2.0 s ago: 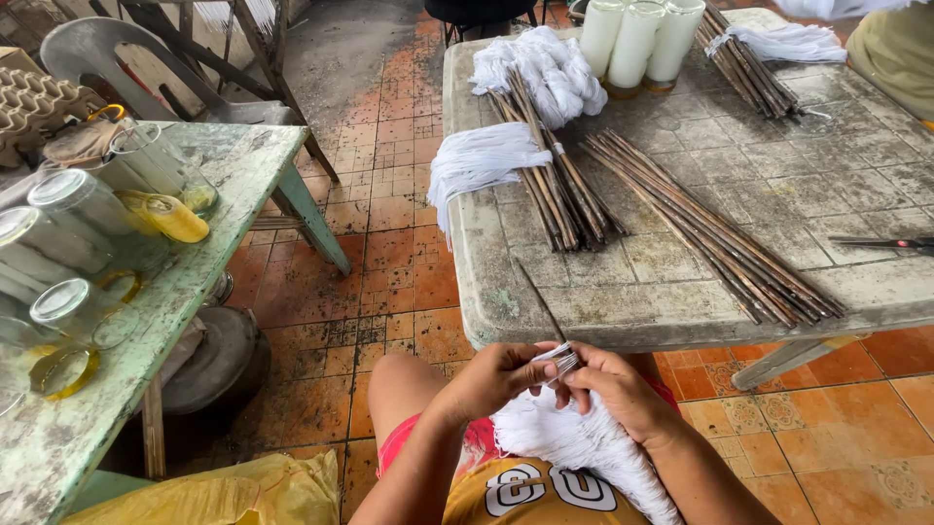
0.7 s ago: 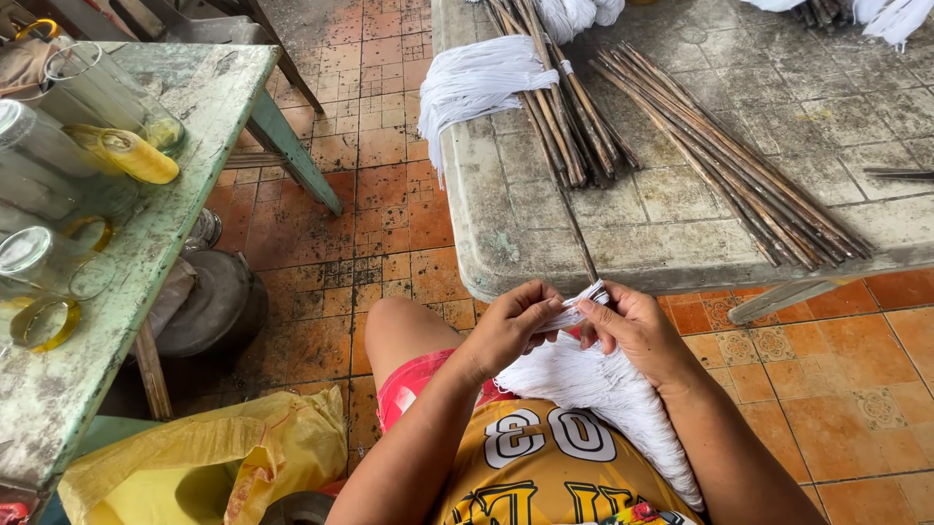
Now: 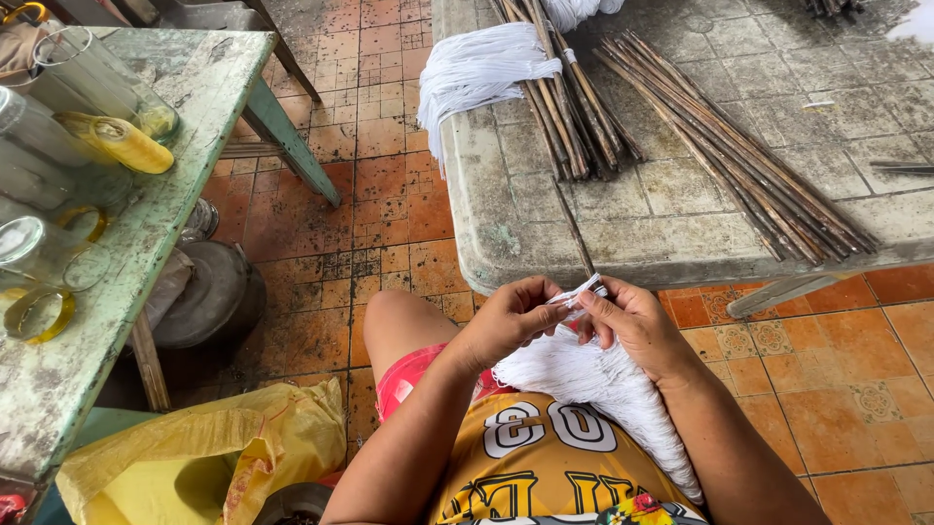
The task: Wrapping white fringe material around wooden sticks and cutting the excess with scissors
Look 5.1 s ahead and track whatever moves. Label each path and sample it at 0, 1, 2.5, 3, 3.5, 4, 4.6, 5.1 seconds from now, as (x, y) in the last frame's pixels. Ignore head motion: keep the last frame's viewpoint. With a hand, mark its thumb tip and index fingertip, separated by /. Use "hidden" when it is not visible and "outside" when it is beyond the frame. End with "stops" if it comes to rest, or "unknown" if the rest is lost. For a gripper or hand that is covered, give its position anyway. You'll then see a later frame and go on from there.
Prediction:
pointed dark wooden stick: (588, 267) (583, 267) (585, 267) (586, 269) (586, 270) (578, 292) (581, 295) (586, 277)
small bunch of white string loops: (572, 296) (564, 285) (569, 288) (570, 292) (568, 292) (547, 267) (564, 296) (571, 296)
left hand: (568, 310)/(562, 309) (562, 289)/(556, 299) (580, 297)/(572, 307) (583, 310)/(569, 317) (587, 308)/(575, 310) (550, 270)/(548, 284) (575, 324)/(569, 328) (581, 353)/(574, 329)
right hand: (586, 294)/(577, 301) (576, 312)/(574, 319) (580, 317)/(575, 314) (581, 317)/(573, 315) (575, 321)/(572, 317) (585, 320)/(569, 316) (595, 356)/(581, 327) (592, 340)/(585, 315)

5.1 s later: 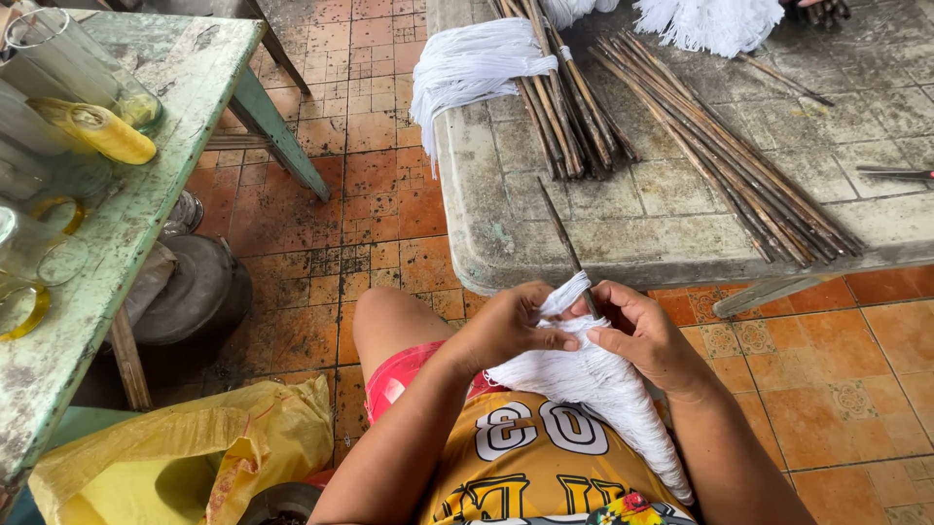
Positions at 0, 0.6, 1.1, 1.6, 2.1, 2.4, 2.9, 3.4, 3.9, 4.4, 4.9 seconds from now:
small bunch of white string loops: (565, 293) (563, 288) (563, 286) (565, 289) (562, 297) (560, 293) (552, 270) (561, 292) stops
left hand: (575, 350)/(567, 326) (571, 315)/(563, 313) (561, 290)/(557, 300) (550, 300)/(546, 309) (572, 340)/(562, 326) (567, 324)/(554, 323) (554, 278)/(551, 286) (570, 341)/(562, 334) (566, 311)/(553, 322) (559, 310)/(552, 318) (580, 325)/(566, 327)

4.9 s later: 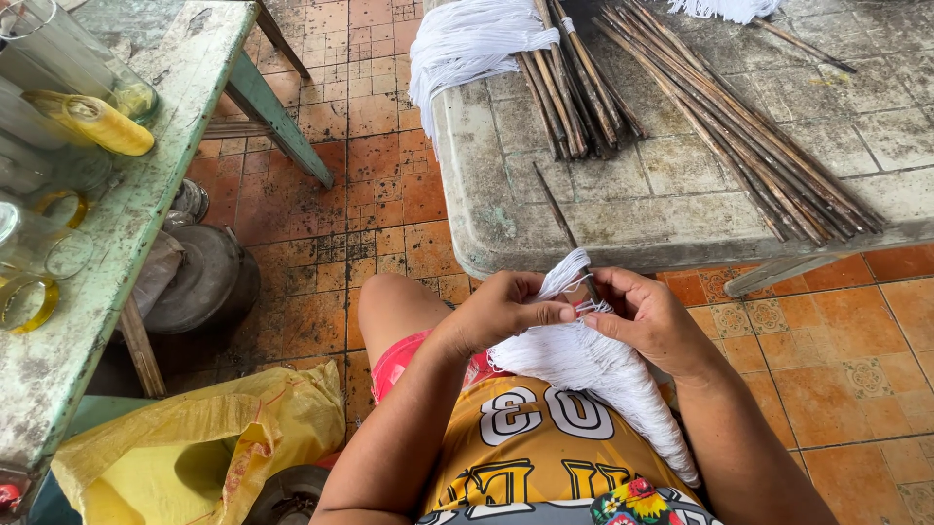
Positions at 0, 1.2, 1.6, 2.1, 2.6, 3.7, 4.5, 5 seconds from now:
pointed dark wooden stick: (575, 248) (573, 259) (582, 260) (589, 257) (587, 261) (605, 251) (581, 267) (582, 279)
large bundle of white fringe strings: (595, 365) (595, 359) (597, 358) (605, 363) (606, 356) (614, 366) (573, 367) (582, 370)
small bunch of white string loops: (563, 273) (549, 251) (555, 257) (562, 265) (527, 246) (535, 252) (497, 262) (504, 269)
long brown wooden stick: hidden hidden hidden hidden hidden hidden (162, 174) (310, 148)
left hand: (582, 312)/(568, 313) (547, 264)/(545, 270) (556, 283)/(546, 289) (560, 309)/(547, 325) (439, 99)/(428, 100) outside (306, 157)/(300, 160) (426, 155)/(375, 183)
right hand: (578, 323)/(572, 283) (582, 312)/(572, 292) (586, 305)/(568, 268) (585, 303)/(570, 278) (605, 287)/(589, 251) (623, 276)/(590, 218) (599, 285)/(549, 255) (596, 278)/(540, 267)

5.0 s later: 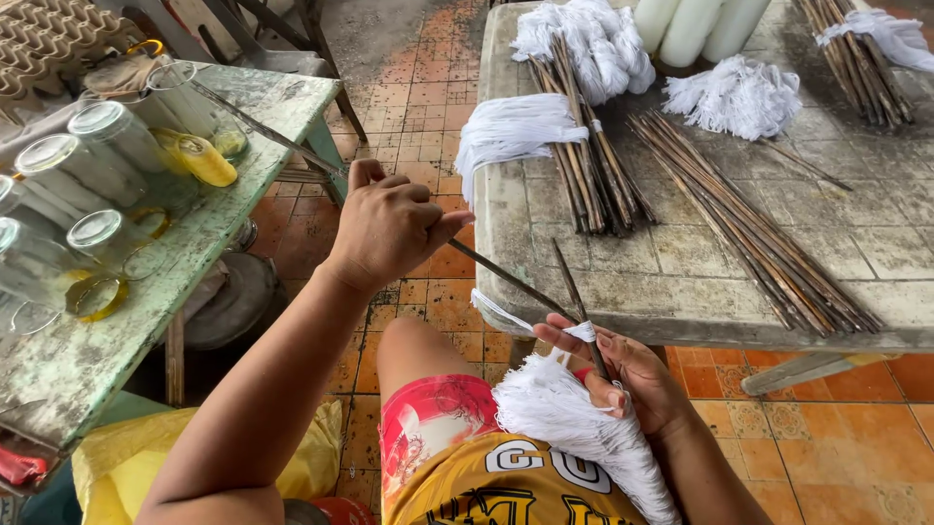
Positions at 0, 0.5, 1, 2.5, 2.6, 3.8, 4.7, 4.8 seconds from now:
pointed dark wooden stick: (591, 338) (603, 334) (638, 314) (636, 313) (640, 316) (597, 331) stops
large bundle of white fringe strings: (584, 423) (586, 419) (609, 417) (612, 408) (612, 407) (599, 419) stops
small bunch of white string loops: (522, 321) (545, 316) (604, 347) hidden hidden hidden hidden hidden
long brown wooden stick: (382, 200) (442, 263) (588, 338) hidden hidden hidden hidden hidden
left hand: (471, 216)/(426, 233) (502, 270)/(495, 273) (462, 397)/(479, 388) (579, 173)/(580, 164) (580, 222)/(578, 218) (565, 356)/(563, 363) stops
right hand: (603, 338)/(554, 324) (650, 330)/(574, 306) (663, 319)/(621, 297) (648, 342)/(631, 319) (652, 336)/(628, 327) (595, 368)/(582, 351) (583, 360)/(578, 362) (582, 361)/(578, 363)

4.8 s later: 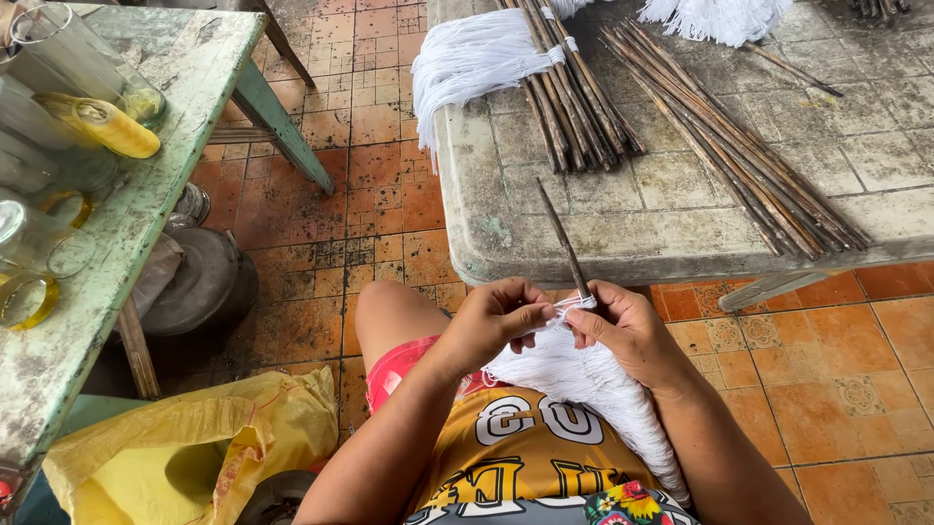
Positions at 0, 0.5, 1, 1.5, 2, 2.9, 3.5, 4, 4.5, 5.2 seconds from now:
left hand: (552, 312)/(547, 313) (546, 302)/(542, 309) (553, 309)/(548, 307) (574, 323)/(565, 317) (585, 319)/(577, 318) (539, 303)/(538, 315) (571, 352)/(563, 330) (563, 330)/(556, 333) (560, 315)/(551, 318) (580, 327)/(576, 319)
right hand: (571, 315)/(567, 316) (577, 310)/(576, 318) (577, 315)/(579, 326) (574, 308)/(579, 327) (576, 308)/(582, 329) (589, 343)/(571, 326) (585, 349)/(580, 325) (577, 334)/(580, 316) (575, 340)/(579, 310) (574, 343)/(576, 303)

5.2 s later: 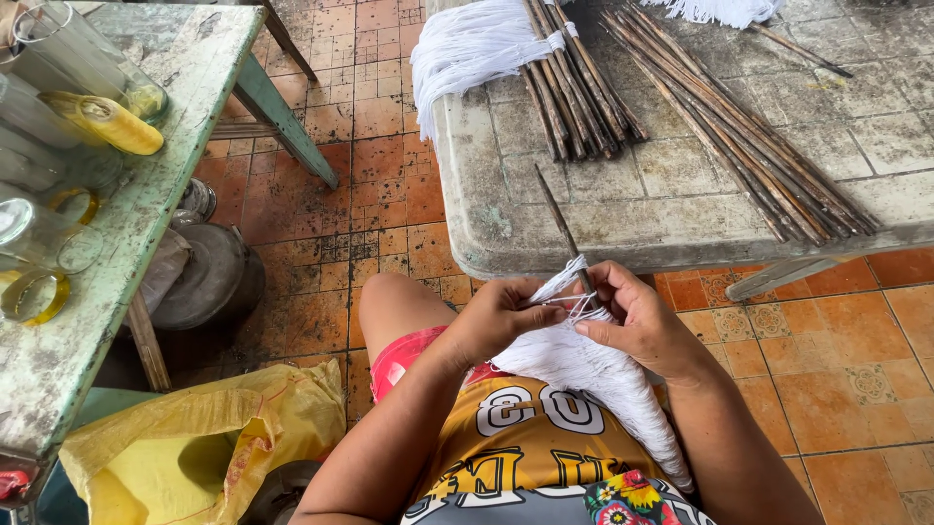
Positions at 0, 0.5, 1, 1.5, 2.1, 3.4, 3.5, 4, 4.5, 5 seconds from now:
left hand: (579, 313)/(576, 305) (592, 329)/(574, 324) (574, 306)/(566, 311) (569, 302)/(560, 311) (572, 308)/(558, 317) (567, 309)/(556, 327) (566, 306)/(557, 323) (575, 333)/(565, 330) (551, 290)/(552, 294) (526, 265)/(526, 268)
right hand: (574, 329)/(576, 289) (576, 330)/(576, 286) (577, 319)/(572, 275) (573, 326)/(568, 268) (569, 326)/(566, 263) (572, 332)/(560, 265) (572, 336)/(561, 264) (572, 332)/(566, 264) stops

